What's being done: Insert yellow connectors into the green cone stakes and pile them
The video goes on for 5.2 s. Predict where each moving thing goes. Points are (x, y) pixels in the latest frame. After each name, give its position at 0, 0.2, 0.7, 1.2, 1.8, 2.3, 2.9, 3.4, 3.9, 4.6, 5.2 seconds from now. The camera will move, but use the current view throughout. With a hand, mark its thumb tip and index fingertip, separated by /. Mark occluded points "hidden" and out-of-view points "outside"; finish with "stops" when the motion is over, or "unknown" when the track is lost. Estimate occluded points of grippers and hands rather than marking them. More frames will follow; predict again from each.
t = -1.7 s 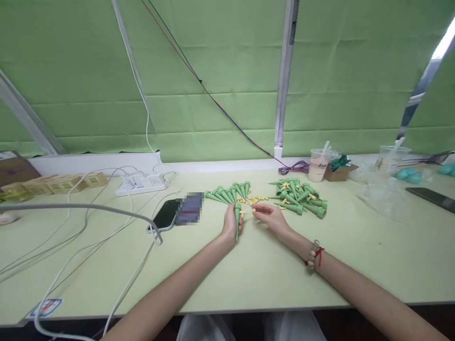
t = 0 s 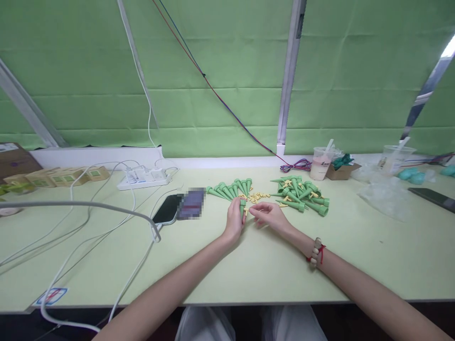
right hand: (250, 208)/(249, 212) (252, 205)/(252, 219) (252, 206)/(252, 217) (251, 208)/(253, 220) (251, 205)/(255, 220) (250, 206)/(249, 217) (251, 212)/(260, 222) (250, 208)/(253, 221) (253, 210)/(247, 197) (259, 210)/(248, 203) (263, 203)/(253, 204)

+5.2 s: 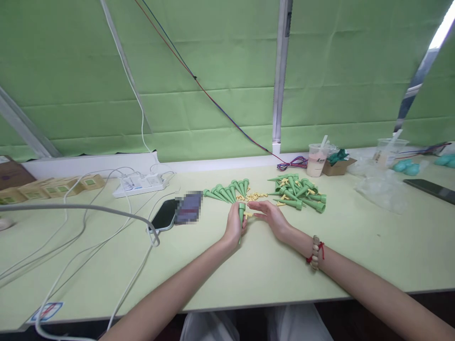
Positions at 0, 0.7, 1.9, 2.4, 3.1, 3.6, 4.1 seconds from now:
left hand: (240, 203)/(246, 209) (241, 203)/(246, 206) (241, 202)/(251, 207) (247, 203)/(253, 208) (244, 199)/(254, 203) (230, 197)/(239, 201) (229, 198)/(239, 201)
right hand: (260, 204)/(250, 205) (255, 204)/(254, 200) (270, 186)/(264, 185) (266, 191)/(261, 189) (248, 205)/(247, 193) (263, 195)/(259, 193) (264, 194)/(260, 195)

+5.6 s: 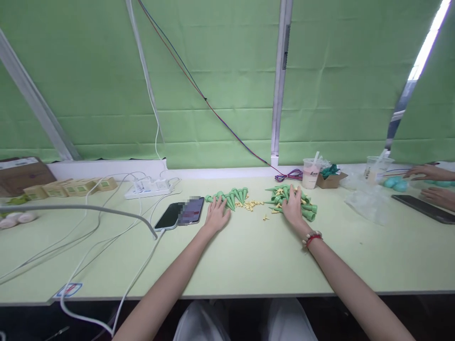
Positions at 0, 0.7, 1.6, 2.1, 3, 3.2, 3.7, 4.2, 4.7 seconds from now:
left hand: (229, 210)/(226, 200) (222, 210)/(216, 199) (232, 225)/(234, 218) (227, 224)/(225, 212) (228, 222)/(227, 217) (227, 222)/(227, 217) (224, 219)/(223, 220) (228, 225)/(227, 214) (227, 206)/(232, 197)
right hand: (287, 199)/(290, 185) (254, 218)/(253, 205) (263, 217)/(263, 211) (265, 219)/(262, 212) (266, 217)/(261, 214) (268, 217)/(260, 214) (262, 219)/(259, 217) (257, 221)/(252, 219) (252, 207)/(251, 210)

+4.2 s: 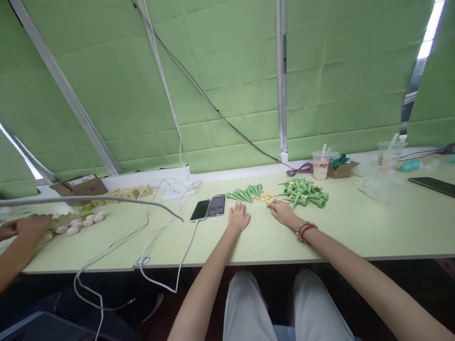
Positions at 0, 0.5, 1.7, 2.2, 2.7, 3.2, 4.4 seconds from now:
left hand: (247, 214)/(245, 206) (245, 199)/(248, 191) (252, 195)/(252, 188) (253, 198)/(255, 184) (253, 195)/(253, 188) (258, 195)/(256, 191) (249, 190)/(248, 194)
right hand: (272, 209)/(267, 208) (267, 199)/(266, 201) (266, 203)/(264, 200) (268, 203)/(266, 199) (269, 202)/(266, 199) (271, 200)/(267, 197) (266, 201)/(264, 195)

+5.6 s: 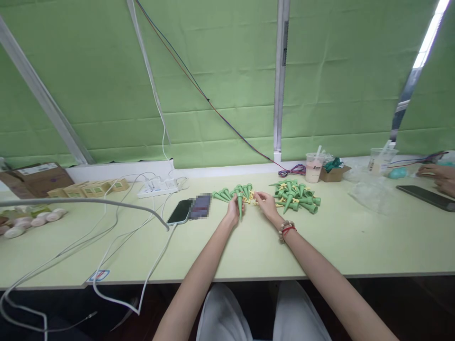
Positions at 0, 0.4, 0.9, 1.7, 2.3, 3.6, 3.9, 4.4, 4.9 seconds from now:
yellow connector: (254, 195) (253, 195) (258, 196) (247, 199) (248, 199) (246, 199) (247, 200) (246, 202) (243, 204)
left hand: (237, 191)/(243, 194) (236, 192)/(242, 194) (230, 192)/(234, 195) (238, 191)/(242, 198) (242, 187)/(243, 196) (241, 187)/(244, 187) (243, 189)/(245, 188) (245, 191)/(246, 190) (238, 193)/(239, 200)
right hand: (255, 193)/(252, 195) (254, 194)/(254, 194) (258, 191)/(260, 198) (248, 197)/(248, 197) (248, 198)/(248, 197) (247, 198)/(248, 199) (247, 199)/(249, 200) (244, 198)/(245, 202) (244, 205)/(244, 208)

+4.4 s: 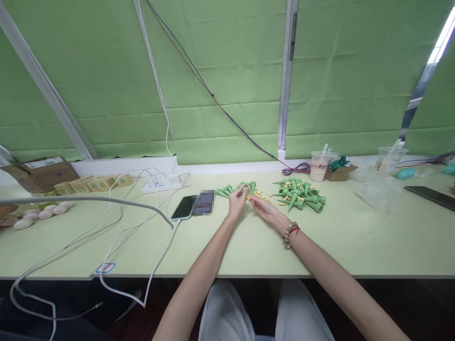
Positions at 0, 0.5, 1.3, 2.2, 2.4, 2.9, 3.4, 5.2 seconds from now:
left hand: (249, 188)/(249, 187) (242, 190)/(242, 197) (244, 197)/(248, 199) (242, 198)/(248, 200) (247, 201)/(249, 201) (246, 194)/(251, 197) (249, 200)/(254, 198) unknown
right hand: (248, 195)/(249, 199) (248, 202)/(247, 205) (249, 203)/(252, 210) (251, 202)/(255, 216) (250, 198)/(254, 215) (252, 205)/(255, 209) (251, 202)/(259, 212) (251, 199)/(257, 210)

